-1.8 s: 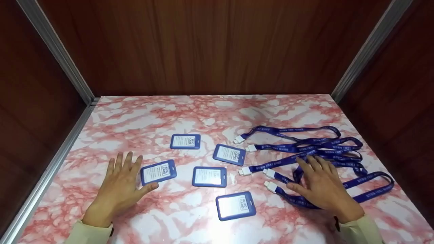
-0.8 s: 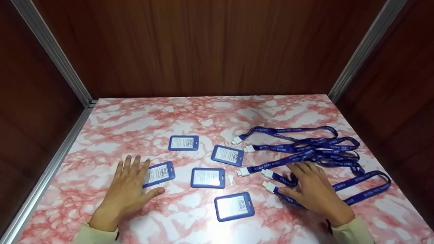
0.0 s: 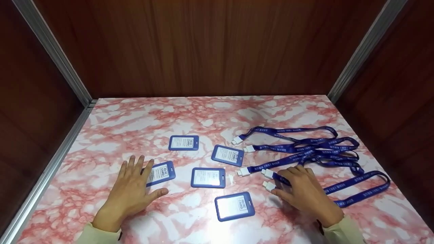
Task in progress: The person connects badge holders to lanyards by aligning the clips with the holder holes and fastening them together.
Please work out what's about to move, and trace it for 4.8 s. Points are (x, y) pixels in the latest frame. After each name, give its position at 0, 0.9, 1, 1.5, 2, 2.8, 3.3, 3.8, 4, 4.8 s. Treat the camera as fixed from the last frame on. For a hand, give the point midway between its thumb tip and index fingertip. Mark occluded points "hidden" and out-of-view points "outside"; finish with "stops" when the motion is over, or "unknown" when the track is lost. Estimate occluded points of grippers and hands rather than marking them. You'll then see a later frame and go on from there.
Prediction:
left hand: (163, 173) (169, 172) (169, 172) (173, 172) (181, 174) (199, 181) (211, 186) (220, 195) (222, 200) (227, 207)
right hand: (277, 180) (272, 188) (271, 188) stops

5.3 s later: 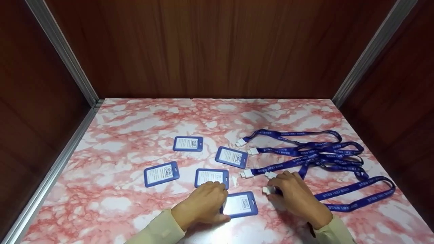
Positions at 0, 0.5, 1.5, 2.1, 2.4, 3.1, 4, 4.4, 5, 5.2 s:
left hand: (228, 209) (229, 206) (232, 199) stops
right hand: (271, 190) (270, 192) (269, 193) (269, 195) (267, 195) (266, 195) stops

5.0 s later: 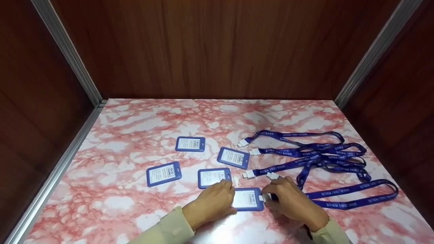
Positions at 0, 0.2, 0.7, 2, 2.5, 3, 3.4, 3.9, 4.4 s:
left hand: (237, 199) (237, 200) (236, 196) (216, 180) (209, 178) (208, 177) (207, 177) stops
right hand: (265, 197) (265, 197) (266, 197) (268, 189) (269, 184) (273, 180) (276, 177) stops

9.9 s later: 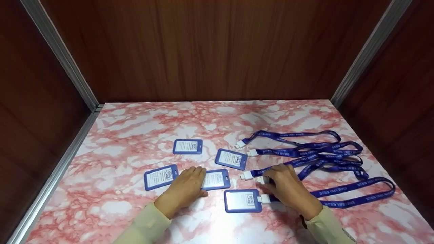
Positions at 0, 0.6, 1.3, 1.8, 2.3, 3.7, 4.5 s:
blue lanyard with white clip: (316, 167) (313, 169) (310, 174) (307, 175) (305, 176) (303, 176) (301, 176)
right hand: (266, 181) (264, 182) (257, 183) (254, 183) (249, 184) (243, 182) (241, 181)

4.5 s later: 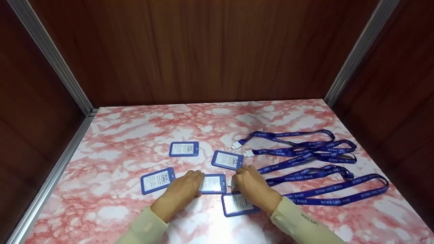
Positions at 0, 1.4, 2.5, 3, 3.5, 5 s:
right hand: (238, 182) (237, 178) (233, 179) (235, 179) (233, 179) (247, 170)

